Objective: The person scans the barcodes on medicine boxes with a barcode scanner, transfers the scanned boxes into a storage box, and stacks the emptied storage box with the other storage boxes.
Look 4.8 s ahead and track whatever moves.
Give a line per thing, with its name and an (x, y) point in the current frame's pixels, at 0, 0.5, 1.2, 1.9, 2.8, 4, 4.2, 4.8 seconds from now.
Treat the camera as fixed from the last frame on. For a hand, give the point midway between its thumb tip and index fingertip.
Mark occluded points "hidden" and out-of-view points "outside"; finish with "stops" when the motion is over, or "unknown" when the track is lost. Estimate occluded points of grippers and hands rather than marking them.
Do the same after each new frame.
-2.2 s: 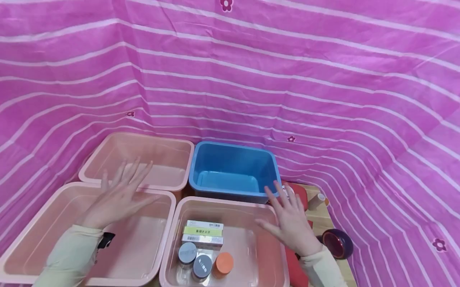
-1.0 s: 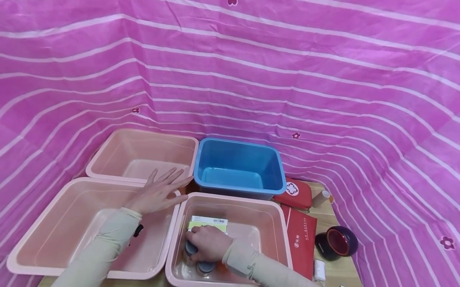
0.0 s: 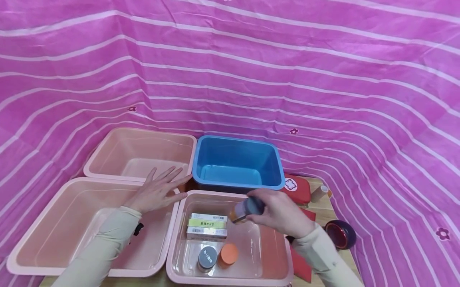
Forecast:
gray-capped medicine bottle: (246, 210) (299, 206) (326, 239) (328, 243) (325, 219) (214, 162) (211, 164) (208, 164)
right hand: (244, 209) (301, 204) (330, 234) (335, 238) (328, 214) (210, 157) (205, 158) (204, 153)

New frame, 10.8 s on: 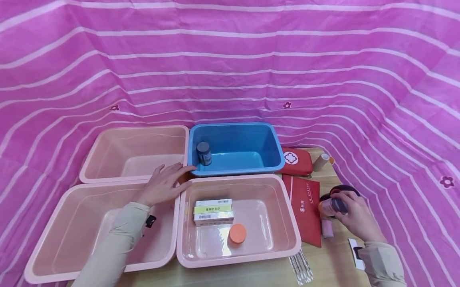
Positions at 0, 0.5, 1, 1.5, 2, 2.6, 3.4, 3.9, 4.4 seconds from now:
gray-capped medicine bottle: (333, 207) (333, 207) (310, 171) (251, 146) (224, 149) (216, 153) stops
right hand: (333, 206) (334, 205) (311, 171) (247, 143) (217, 145) (211, 150) (210, 146) (222, 193) (227, 230)

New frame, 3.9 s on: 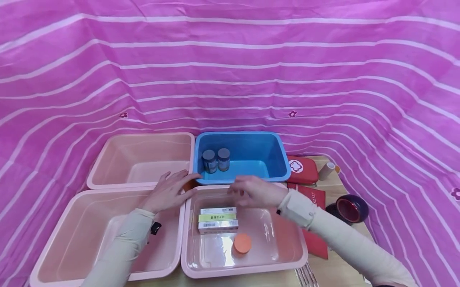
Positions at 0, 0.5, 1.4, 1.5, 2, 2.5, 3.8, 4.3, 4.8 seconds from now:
orange medicine bottle: (242, 245) (242, 245) (240, 248) (239, 249) (235, 240) (248, 215) (348, 209) (346, 211) (345, 213)
right hand: (228, 201) (232, 239) (235, 256) (234, 255) (230, 243) (246, 215) (351, 201) (350, 206) (351, 206)

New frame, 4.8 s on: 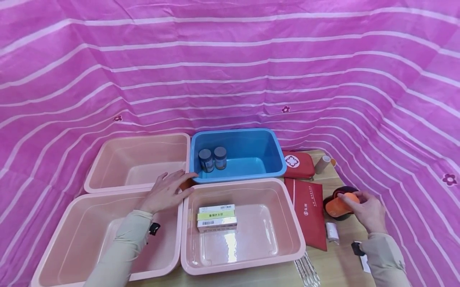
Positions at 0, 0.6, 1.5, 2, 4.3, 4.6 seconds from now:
orange medicine bottle: (341, 205) (328, 183) (240, 152) (232, 154) stops
right hand: (346, 198) (331, 176) (233, 148) (228, 152) (217, 211) (221, 219)

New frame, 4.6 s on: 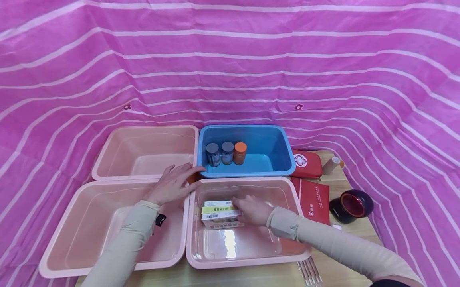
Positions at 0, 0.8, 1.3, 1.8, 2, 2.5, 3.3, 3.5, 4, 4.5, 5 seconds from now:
white medicine box with green picture: (222, 220) (250, 199) (304, 187) (334, 196) (341, 202) (346, 213) (342, 215) (341, 214) (333, 197) (272, 163) (211, 144)
right hand: (228, 215) (255, 189) (312, 173) (345, 181) (353, 188) (362, 200) (357, 202) (356, 202) (349, 185) (284, 150) (213, 128)

